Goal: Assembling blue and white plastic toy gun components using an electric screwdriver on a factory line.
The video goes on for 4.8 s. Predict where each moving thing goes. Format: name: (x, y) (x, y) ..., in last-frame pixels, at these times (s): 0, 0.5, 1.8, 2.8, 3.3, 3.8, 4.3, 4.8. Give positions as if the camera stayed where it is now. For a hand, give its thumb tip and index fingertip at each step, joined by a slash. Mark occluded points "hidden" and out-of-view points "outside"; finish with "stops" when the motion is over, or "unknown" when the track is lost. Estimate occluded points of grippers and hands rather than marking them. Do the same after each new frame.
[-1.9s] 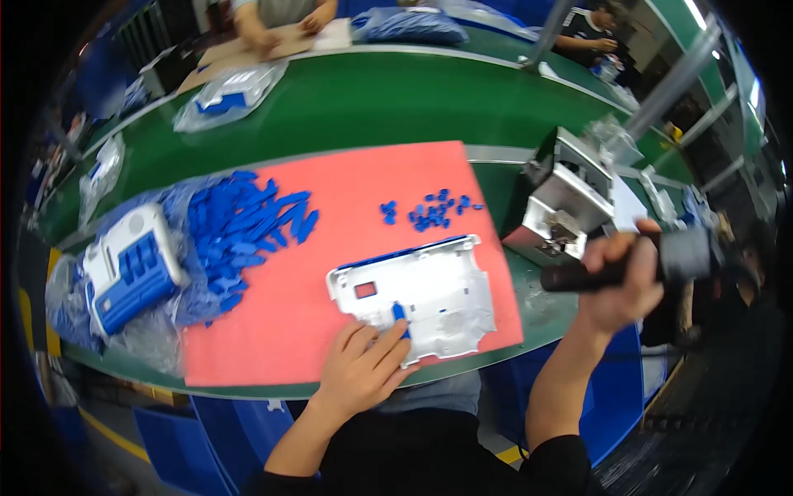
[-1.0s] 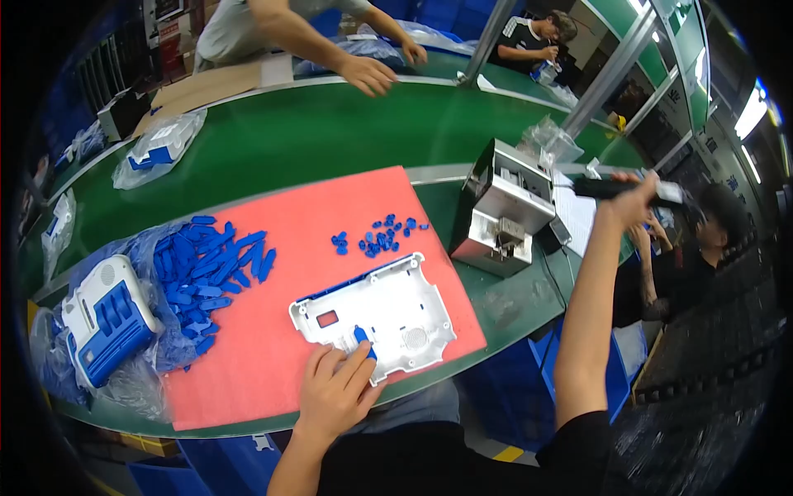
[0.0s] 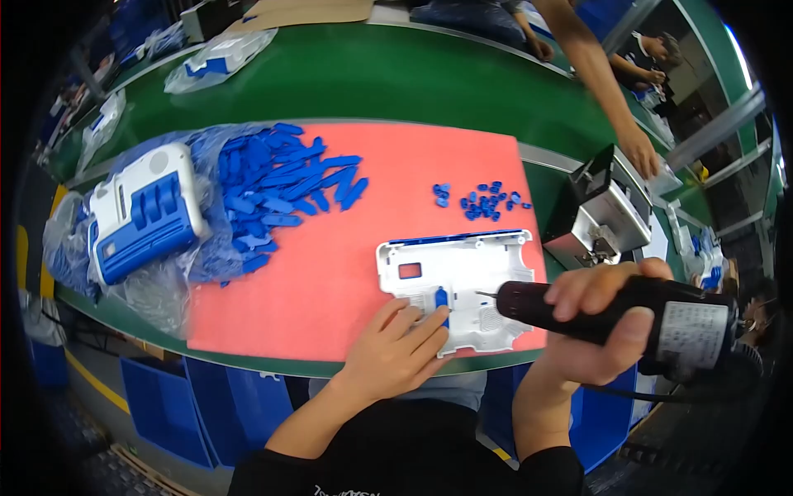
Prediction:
black electric screwdriver: (619, 316) (562, 277) (569, 255) (671, 242) (580, 347) (573, 335) (566, 349) (674, 274)
white and blue toy gun shell: (458, 289) (455, 284) (439, 281) (453, 288) stops
right hand: (649, 323)/(646, 252) (535, 266)/(562, 215) (540, 231)/(562, 202) (665, 214)/(668, 217) (576, 342)/(609, 285) (562, 324)/(594, 286) (526, 327)/(558, 305) (663, 244)/(665, 234)

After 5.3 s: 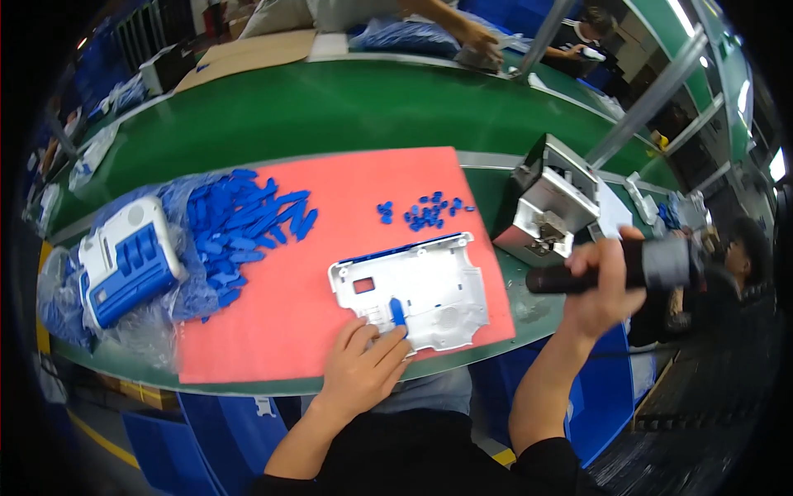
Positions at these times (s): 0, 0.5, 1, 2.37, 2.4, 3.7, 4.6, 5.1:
black electric screwdriver: (616, 269) (490, 323) (488, 321) (516, 310) (533, 309) (532, 342) (478, 347) (642, 213)
right hand: (608, 241)/(622, 222) (457, 315)/(507, 273) (468, 309)/(506, 262) (529, 296)/(549, 249) (558, 291)/(572, 244) (532, 342)/(565, 281) (418, 329)/(458, 310) (635, 182)/(643, 183)

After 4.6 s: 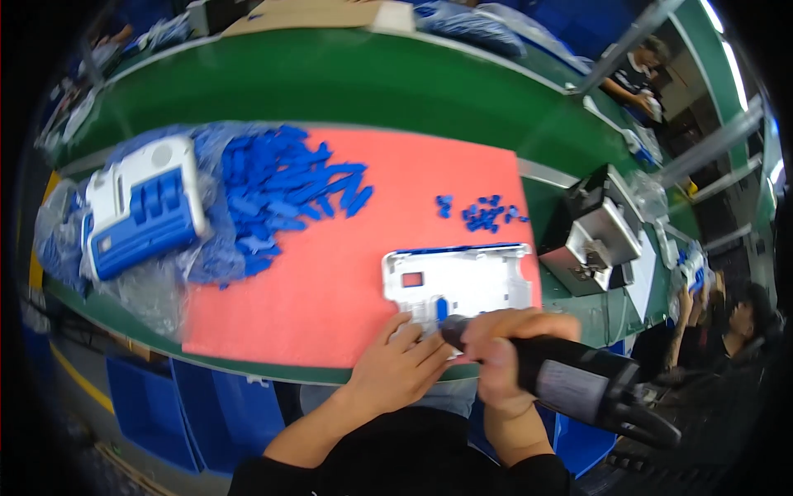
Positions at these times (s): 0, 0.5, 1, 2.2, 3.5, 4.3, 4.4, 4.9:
black electric screwdriver: (539, 366) (672, 257) (650, 310) (557, 367) (597, 292) (603, 272) (604, 275) (619, 268)
white and blue toy gun shell: (458, 291) (505, 310) (479, 309) (452, 298) (419, 71) (414, 47) stops
white and blue toy gun shell: (145, 207) (145, 207) (145, 207) (145, 207) (145, 207) (117, 206) (83, 178) (65, 241)
left hand: (440, 366)/(442, 349) (432, 362)/(431, 338) (434, 364)/(429, 338) (440, 369)/(436, 341) (362, 110)/(360, 105) (146, 254)/(121, 179) (112, 243)/(69, 176) (71, 362)/(59, 268)
right hand: (483, 341)/(523, 327) (678, 230)/(683, 231) (654, 289)/(668, 274) (541, 356)/(573, 318) (593, 272)/(602, 269) (591, 263)/(598, 264) (593, 264)/(600, 262) (601, 271)/(620, 265)

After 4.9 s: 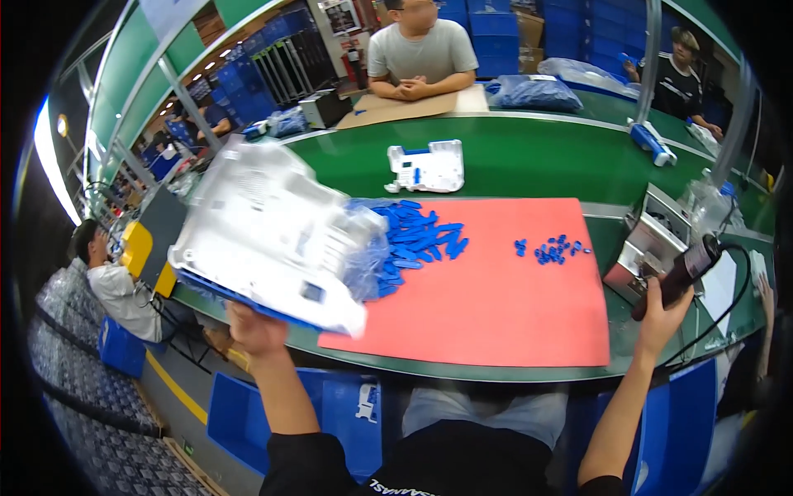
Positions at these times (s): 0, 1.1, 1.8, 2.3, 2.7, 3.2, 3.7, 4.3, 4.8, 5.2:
black electric screwdriver: (678, 277) (651, 236) (651, 236) (651, 236) (651, 236) (651, 236) (651, 236) (651, 236) (707, 265) (693, 248)
white and blue toy gun shell: (275, 236) (500, 310) (521, 321) (521, 321) (521, 321) (521, 321) (521, 321) (518, 319) (531, 316) (531, 316)
long blue plastic strip: hidden hidden hidden hidden hidden (470, 233) (516, 338) (509, 335) (511, 336) (516, 333)
small blue plastic button: hidden (524, 246) (512, 341) (511, 338) (512, 342) (512, 342) hidden hidden hidden hidden
left hand: (245, 303)/(250, 256) (515, 279)/(511, 274) (433, 259)/(433, 250) (436, 268)/(439, 261) (460, 267)/(457, 260) (466, 254)/(464, 247) (484, 359)/(488, 341) (505, 372)/(509, 352) (502, 367)/(512, 356) (509, 368)/(515, 351)
right hand: (657, 280)/(677, 272) (532, 247)/(527, 241) (519, 344)/(521, 338) (517, 343)/(519, 336) unknown

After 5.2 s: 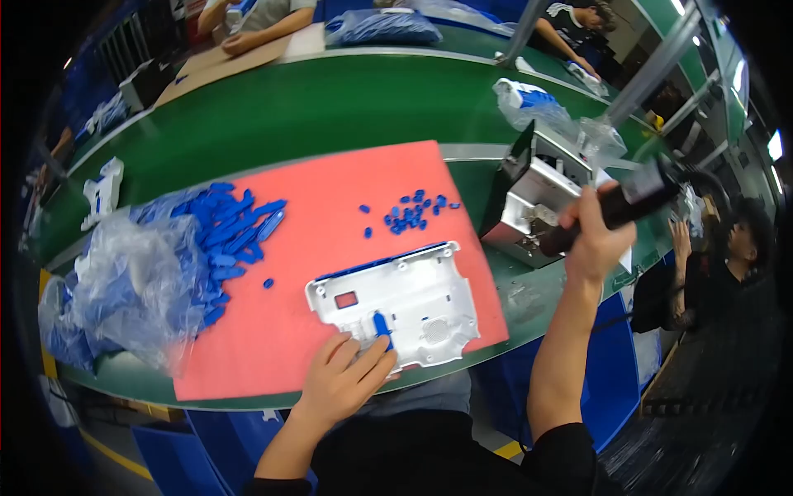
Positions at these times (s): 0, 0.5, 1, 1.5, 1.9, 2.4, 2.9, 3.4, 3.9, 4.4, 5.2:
black electric screwdriver: (613, 208) (484, 320) (461, 288) (573, 241) (609, 211) (484, 350) (479, 340) (474, 336) (498, 337) (625, 206) (659, 236)
white and blue toy gun shell: (396, 310) (398, 304) (396, 303) (398, 306) (397, 307) (405, 302) (408, 301) (408, 300) (411, 303) (396, 310) (396, 310)
clear plastic bag: (535, 115) (535, 115) (535, 115) (535, 115) (535, 115) (535, 115) (535, 115) (535, 115) (535, 115) (535, 115) (370, 132)
long blue plastic strip: (383, 330) (396, 326) (395, 325) (387, 327) (384, 327) (398, 323) (400, 322) (398, 322) (399, 325) (384, 329) (384, 329)
left hand: (387, 373)/(388, 354) (388, 373)/(394, 355) (387, 372)/(394, 353) (390, 369)/(392, 354) (389, 371)/(388, 356) (399, 372)/(397, 356) (399, 372)/(398, 356) (393, 374)/(395, 358) (393, 377)/(398, 360) (370, 349)/(369, 321) (335, 107)/(330, 108)
right hand: (588, 189)/(600, 185) (433, 301)/(492, 224) (394, 279)/(427, 235) (541, 215)/(568, 186) (590, 190)/(606, 183) (429, 336)/(499, 264) (421, 325)/(484, 256) (421, 319)/(480, 250) (463, 323)/(528, 254) (607, 177)/(627, 171) (648, 211)/(667, 188)

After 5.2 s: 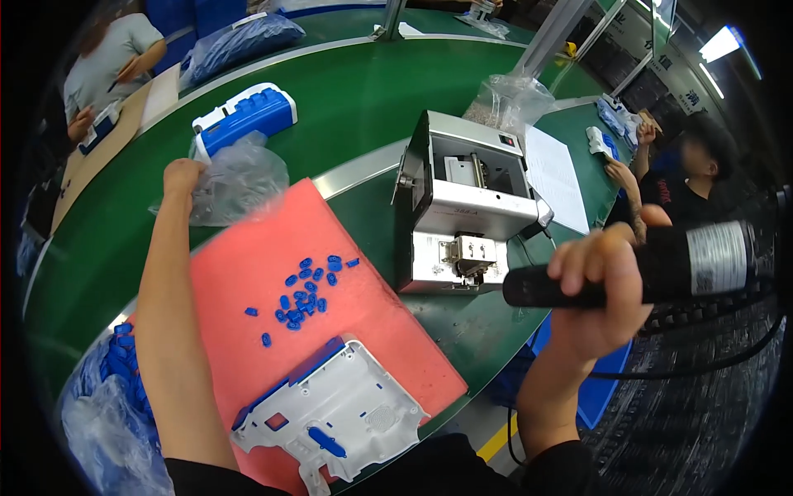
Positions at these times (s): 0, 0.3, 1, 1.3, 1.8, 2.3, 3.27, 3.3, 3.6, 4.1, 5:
black electric screwdriver: (638, 273) (622, 328) (600, 366) (519, 485) outside outside (586, 407) (543, 443) outside outside (557, 219)
white and blue toy gun shell: (245, 120) (209, 147) (174, 194) (145, 207) (229, 287) (227, 281) (222, 299) stops
clear plastic bag: (235, 184) (221, 207) (176, 260) (171, 299) (191, 335) (188, 330) (180, 364) stops
left hand: (193, 169)/(190, 170) (178, 217)/(177, 226) (177, 219)/(159, 193) (146, 242)/(128, 210) (220, 311)/(210, 280) (229, 315)/(210, 277) (353, 468)/(338, 470) (352, 468)/(334, 473) (345, 463)/(314, 472) (345, 461)/(320, 469) (304, 485)/(295, 483)
right hand: (623, 247)/(644, 188) (621, 322)/(638, 237) (629, 367)/(608, 321) outside/(550, 418) outside/(447, 435) outside/(384, 488) (545, 381)/(597, 297) (516, 437)/(579, 346) outside/(398, 468) outside/(360, 463) (528, 187)/(550, 168)

